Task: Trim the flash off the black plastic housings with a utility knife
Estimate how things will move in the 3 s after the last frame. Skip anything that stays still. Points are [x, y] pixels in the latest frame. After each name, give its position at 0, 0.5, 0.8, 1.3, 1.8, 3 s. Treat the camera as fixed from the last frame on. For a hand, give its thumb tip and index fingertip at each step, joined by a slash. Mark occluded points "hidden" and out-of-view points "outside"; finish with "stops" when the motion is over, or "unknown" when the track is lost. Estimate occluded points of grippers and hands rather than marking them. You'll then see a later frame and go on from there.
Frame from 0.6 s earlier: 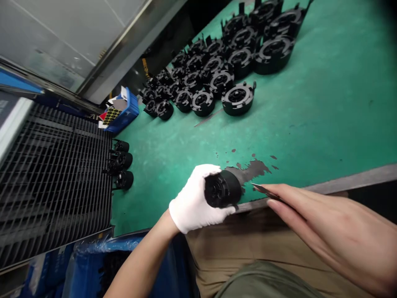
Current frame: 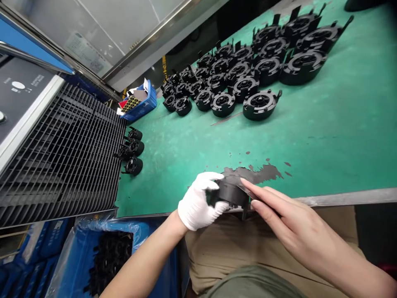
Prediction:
utility knife: [249, 193] [241, 186] [243, 188] [245, 195] [248, 193] [252, 202]
left hand: [231, 204]/[219, 184] [238, 210]/[235, 181] [241, 207]/[240, 190] [236, 208]/[235, 181] [235, 209]/[232, 179] [238, 209]/[235, 183]
right hand: [256, 201]/[240, 178] [262, 194]/[245, 185] [278, 199]/[247, 184] [287, 209]/[248, 193] [281, 206]/[250, 187] [289, 207]/[255, 194]

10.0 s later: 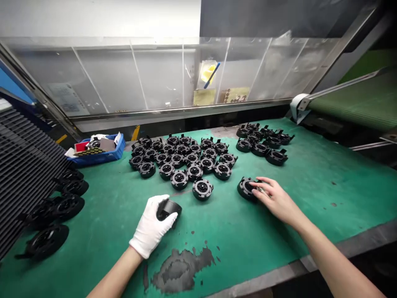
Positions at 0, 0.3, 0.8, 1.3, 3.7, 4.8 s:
utility knife: hidden [281, 197] [248, 261] [251, 269] [217, 269] [185, 271]
black round plastic housing: [169, 212] [171, 258] [175, 249] [167, 263] hidden hidden
black round plastic housing: [249, 189] [257, 194] [218, 243] [218, 246] [179, 267] [181, 263]
left hand: [173, 215]/[168, 201] [170, 239]/[166, 247] [184, 277]/[166, 230] [180, 279]/[161, 239] outside/[178, 246] outside/[185, 257]
right hand: [254, 186]/[257, 181] [260, 190]/[261, 191] [233, 254]/[230, 238] [235, 260]/[230, 248] [217, 288]/[208, 266] [203, 295]/[183, 273]

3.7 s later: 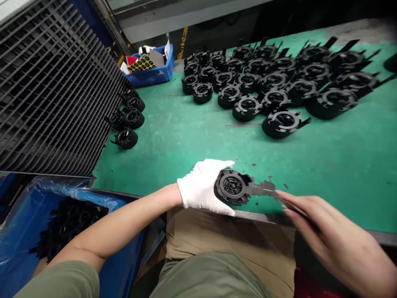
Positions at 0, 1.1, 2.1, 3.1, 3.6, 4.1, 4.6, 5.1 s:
utility knife: [287, 203] [247, 191] [250, 178] [282, 201] [244, 188] [242, 187] [243, 187] [243, 183]
left hand: [237, 215]/[233, 173] [249, 213]/[241, 182] [240, 206]/[239, 156] [240, 209]/[226, 161] [243, 205]/[231, 158] [245, 207]/[233, 161] [246, 208]/[234, 162] [243, 209]/[232, 160]
right hand: [283, 215]/[272, 197] [268, 214]/[246, 192] [286, 198]/[254, 183] [279, 211]/[266, 188] [281, 197]/[250, 186] [278, 199]/[247, 186] [272, 199]/[247, 188] [278, 192]/[247, 183]

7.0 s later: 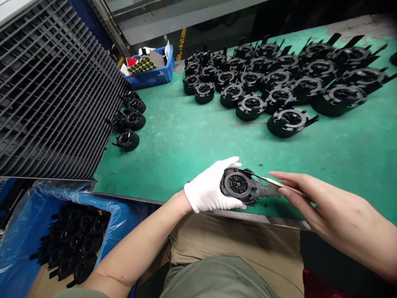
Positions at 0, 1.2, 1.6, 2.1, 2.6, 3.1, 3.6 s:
utility knife: [276, 184] [258, 171] [256, 173] [255, 172] [254, 172] [256, 173] [258, 175]
black round plastic housing: [238, 185] [246, 191] stops
left hand: [249, 218]/[236, 158] [257, 216]/[245, 169] [255, 216]/[246, 177] [258, 218]/[247, 178] [257, 217]/[247, 175] [257, 215]/[246, 183] [256, 216]/[246, 179]
right hand: [282, 192]/[270, 181] [277, 162]/[259, 166] [276, 161]/[255, 168] [273, 161]/[252, 168] [271, 162]/[253, 169] [279, 162]/[251, 168] [296, 171]/[254, 165]

